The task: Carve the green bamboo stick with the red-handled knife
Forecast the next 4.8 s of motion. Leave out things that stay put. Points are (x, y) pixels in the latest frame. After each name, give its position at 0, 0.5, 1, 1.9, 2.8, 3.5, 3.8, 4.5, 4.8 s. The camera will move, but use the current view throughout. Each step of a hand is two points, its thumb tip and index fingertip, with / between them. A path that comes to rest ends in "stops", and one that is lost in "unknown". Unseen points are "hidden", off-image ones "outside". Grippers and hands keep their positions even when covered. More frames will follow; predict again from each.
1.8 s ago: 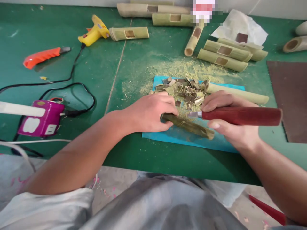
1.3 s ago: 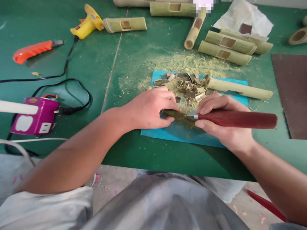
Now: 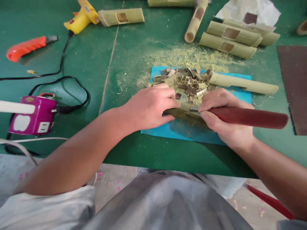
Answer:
red-handled carving knife: (238, 116) (233, 115) (242, 117) (248, 119) (234, 116) (247, 118) (250, 119) (240, 114) (247, 118)
right hand: (198, 112)/(200, 114) (194, 113)/(196, 114) (199, 112)/(201, 115) (202, 110)/(202, 117) (195, 112)/(197, 116) (201, 110)/(204, 120) (204, 110)/(204, 118) (198, 108)/(201, 118) (207, 108)/(207, 120)

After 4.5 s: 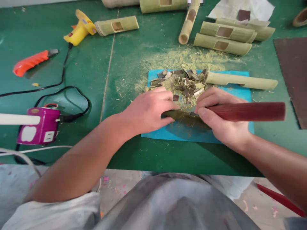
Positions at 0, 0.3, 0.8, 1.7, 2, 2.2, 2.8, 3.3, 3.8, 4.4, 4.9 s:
red-handled carving knife: (237, 112) (245, 115) (232, 112) (256, 113) (232, 111) (230, 110) (249, 109) (258, 112) (263, 113) (243, 113) (228, 110)
left hand: (172, 115)/(175, 112) (172, 116)/(174, 112) (172, 116)/(174, 112) (173, 116)/(176, 111) (172, 117)/(175, 112) (172, 117)/(174, 112) (173, 118)/(176, 112) (191, 122)/(191, 116) (185, 102)/(179, 108) (182, 122)/(182, 114) (183, 121)/(180, 116)
right hand: (195, 109)/(199, 118) (204, 109)/(205, 120) (194, 111)/(197, 116) (208, 107)/(210, 117) (194, 110)/(198, 114) (194, 110)/(197, 113) (208, 105)/(208, 108) (220, 106)/(213, 104) (222, 105)/(214, 106) (199, 111)/(203, 110) (189, 113)/(193, 114)

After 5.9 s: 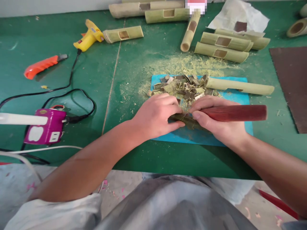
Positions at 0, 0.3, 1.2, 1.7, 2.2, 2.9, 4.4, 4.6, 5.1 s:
red-handled carving knife: (226, 113) (228, 114) (227, 117) (239, 119) (239, 119) (227, 117) (245, 118) (244, 117) (229, 116)
right hand: (190, 114)/(192, 116) (191, 114)/(193, 117) (190, 115)/(191, 121) (198, 112)/(201, 123) (198, 113)/(199, 120) (190, 116)/(192, 120) (202, 112)/(205, 123) (203, 111)/(205, 123) (192, 114)/(194, 119)

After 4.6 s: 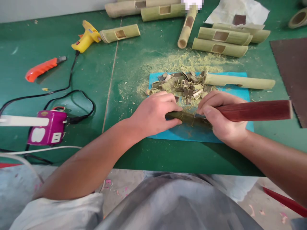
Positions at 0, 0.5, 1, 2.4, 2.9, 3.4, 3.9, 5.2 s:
red-handled carving knife: (243, 112) (227, 111) (234, 111) (236, 113) (238, 112) (227, 110) (238, 108) (226, 110)
right hand: (201, 107)/(203, 119) (189, 111)/(192, 115) (192, 110)/(197, 119) (192, 111)/(202, 119) (200, 108)/(201, 116) (190, 112)/(193, 116) (194, 108)/(203, 118) (190, 111)/(196, 117)

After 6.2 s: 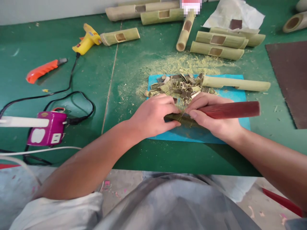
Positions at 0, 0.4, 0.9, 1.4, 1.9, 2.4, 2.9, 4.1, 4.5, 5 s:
red-handled carving knife: (222, 111) (235, 116) (226, 111) (222, 111) (222, 110) (236, 112) (228, 113) (221, 111) (237, 112) (223, 110)
right hand: (187, 113)/(192, 117) (195, 112)/(205, 120) (190, 113)/(194, 118) (187, 113)/(190, 118) (188, 113)/(191, 117) (195, 111)/(207, 120) (192, 112)/(197, 119) (187, 113)/(191, 118) (195, 110)/(205, 119) (187, 112)/(191, 117)

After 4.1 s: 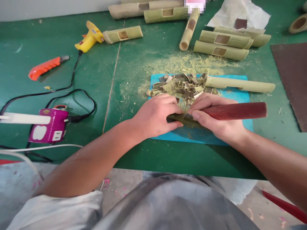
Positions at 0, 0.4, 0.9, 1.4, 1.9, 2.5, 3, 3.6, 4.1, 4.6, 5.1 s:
red-handled carving knife: (225, 112) (242, 113) (227, 111) (227, 114) (230, 111) (226, 112) (226, 112) (242, 112) (226, 112) (240, 113) (243, 111)
right hand: (189, 113)/(193, 118) (198, 110)/(208, 120) (190, 112)/(194, 117) (190, 114)/(195, 120) (193, 111)/(197, 118) (190, 114)/(192, 118) (190, 114)/(194, 118) (199, 108)/(204, 117) (189, 114)/(193, 117) (196, 111)/(207, 120) (203, 109)/(209, 120)

